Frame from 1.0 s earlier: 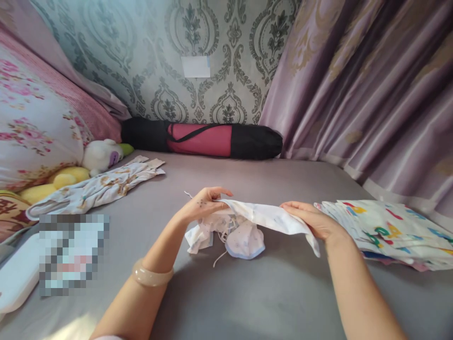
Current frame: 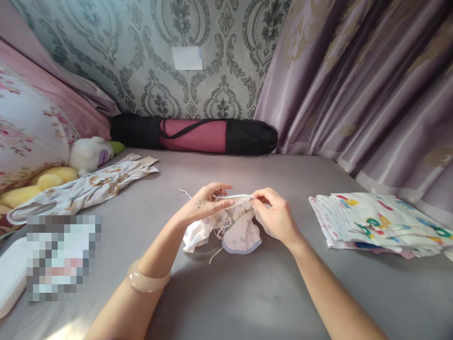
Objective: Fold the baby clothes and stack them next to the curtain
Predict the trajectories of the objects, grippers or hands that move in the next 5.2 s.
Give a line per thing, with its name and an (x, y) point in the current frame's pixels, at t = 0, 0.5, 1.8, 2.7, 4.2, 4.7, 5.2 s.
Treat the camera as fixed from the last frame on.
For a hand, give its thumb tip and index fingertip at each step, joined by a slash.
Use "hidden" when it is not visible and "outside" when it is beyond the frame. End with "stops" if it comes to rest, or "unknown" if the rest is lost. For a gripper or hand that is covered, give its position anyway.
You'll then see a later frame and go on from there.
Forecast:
white baby shirt with blue trim: (230, 222) (263, 210) (245, 256) (243, 255) (220, 180) (229, 183) (226, 194)
left hand: (233, 202)/(233, 191) (252, 239)/(245, 237) (186, 213)/(188, 215) (217, 205)/(215, 207) (198, 140)/(199, 150) (203, 138)/(198, 148) (197, 136)/(194, 153)
right hand: (254, 198)/(253, 200) (303, 179)/(305, 179) (265, 214)/(263, 216) (265, 217)/(262, 215) (260, 147)/(254, 155) (263, 141)/(261, 146) (262, 147)/(263, 159)

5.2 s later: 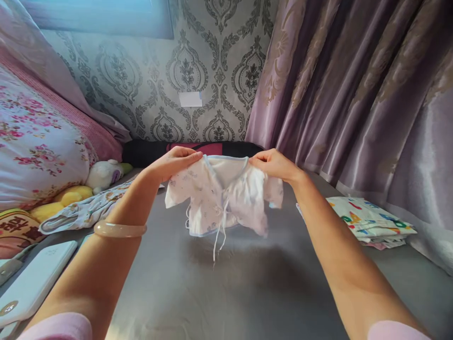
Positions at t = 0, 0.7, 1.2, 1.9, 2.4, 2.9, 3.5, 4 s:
white baby shirt with blue trim: (225, 196) (224, 194) (222, 193) (222, 256) (220, 236) (218, 230) (217, 229) (218, 226)
left hand: (205, 157)/(201, 168) (205, 160)/(198, 171) (190, 156)/(186, 159) (205, 209)/(201, 216) (205, 198)/(202, 201) (207, 194)/(205, 192) (219, 203)/(220, 198) (241, 206)/(244, 203)
right hand: (247, 162)/(250, 171) (250, 159)/(252, 171) (262, 165)/(258, 170) (239, 211)/(245, 217) (238, 200)/(240, 205) (235, 196)/(236, 197) (253, 190)/(255, 202) (267, 219)/(270, 219)

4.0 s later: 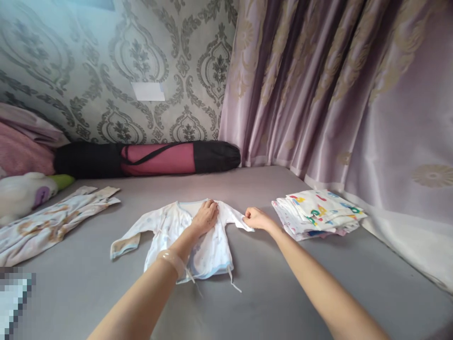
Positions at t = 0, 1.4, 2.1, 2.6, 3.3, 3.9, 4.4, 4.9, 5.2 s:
left hand: (217, 211)/(219, 207) (222, 216)/(222, 204) (224, 216)/(222, 205) (137, 224)/(130, 220) (99, 235)/(107, 231) (115, 227)/(110, 229) (106, 221)/(105, 222) (102, 224)/(95, 228) (104, 240)/(96, 245)
right hand: (244, 221)/(247, 221) (226, 209)/(223, 202) (251, 213)/(252, 203) (233, 199)/(228, 194) (161, 219)/(168, 205) (161, 220)/(167, 206) (160, 220)/(160, 207) (158, 219)/(160, 207) (203, 208)/(199, 205)

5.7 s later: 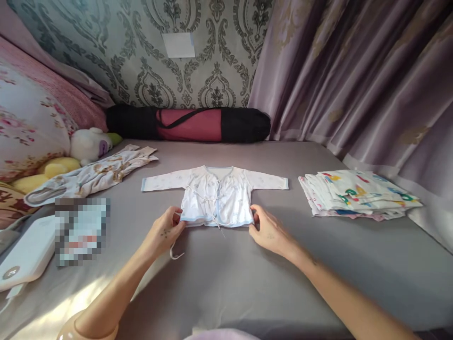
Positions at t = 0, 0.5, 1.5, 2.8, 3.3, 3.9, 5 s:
left hand: (185, 220)/(183, 215) (176, 221)/(180, 217) (211, 218)/(209, 219) (222, 238)/(222, 247) (207, 192)/(205, 199) (219, 189)/(215, 193) (216, 187)/(216, 185)
right hand: (253, 224)/(249, 211) (263, 222)/(255, 216) (222, 217)/(223, 212) (215, 208)/(209, 206) (246, 216)/(244, 220) (225, 180)/(217, 180) (218, 174)/(218, 177)

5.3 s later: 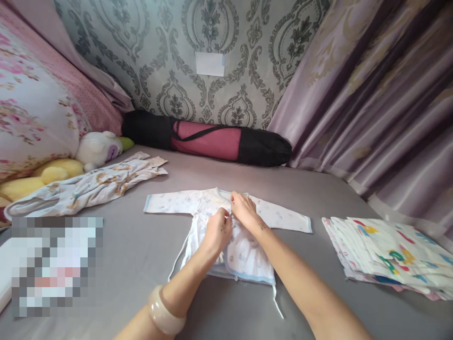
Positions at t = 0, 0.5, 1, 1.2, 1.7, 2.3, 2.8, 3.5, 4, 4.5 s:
left hand: (228, 218)/(230, 218) (230, 224)/(230, 216) (223, 226)/(224, 226) (220, 226)/(225, 221) (221, 228)/(223, 221) (221, 230)/(222, 220) (228, 221)/(229, 215) (225, 225)/(230, 216) (239, 228)/(240, 214) (240, 233)/(236, 215)
right hand: (236, 203)/(230, 201) (240, 214)/(227, 213) (239, 211)/(230, 210) (234, 210)/(228, 211) (236, 214)/(229, 214) (235, 213)/(224, 206) (250, 202)/(241, 198) (239, 202)/(235, 196) (243, 208)/(243, 198) (235, 199)/(233, 199)

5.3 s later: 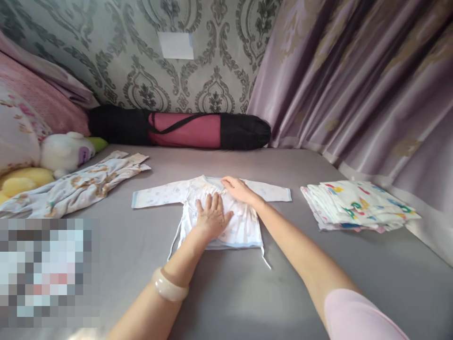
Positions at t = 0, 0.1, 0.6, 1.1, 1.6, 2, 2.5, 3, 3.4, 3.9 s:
left hand: (231, 211)/(222, 197) (232, 211)/(221, 197) (231, 212)/(222, 198) (238, 241)/(235, 219) (238, 240)/(237, 221) (261, 247)/(252, 222) (198, 252)/(198, 240) (181, 249)/(177, 252) (178, 245)/(181, 230) (177, 249)/(184, 238)
right hand: (224, 184)/(221, 184) (234, 194)/(229, 189) (271, 249)/(259, 245) (266, 253)/(260, 256) (279, 252)/(272, 257) (233, 196)/(230, 186) (229, 197)/(228, 186) (202, 239)/(200, 234) (204, 243)/(199, 235) (206, 243)/(193, 238)

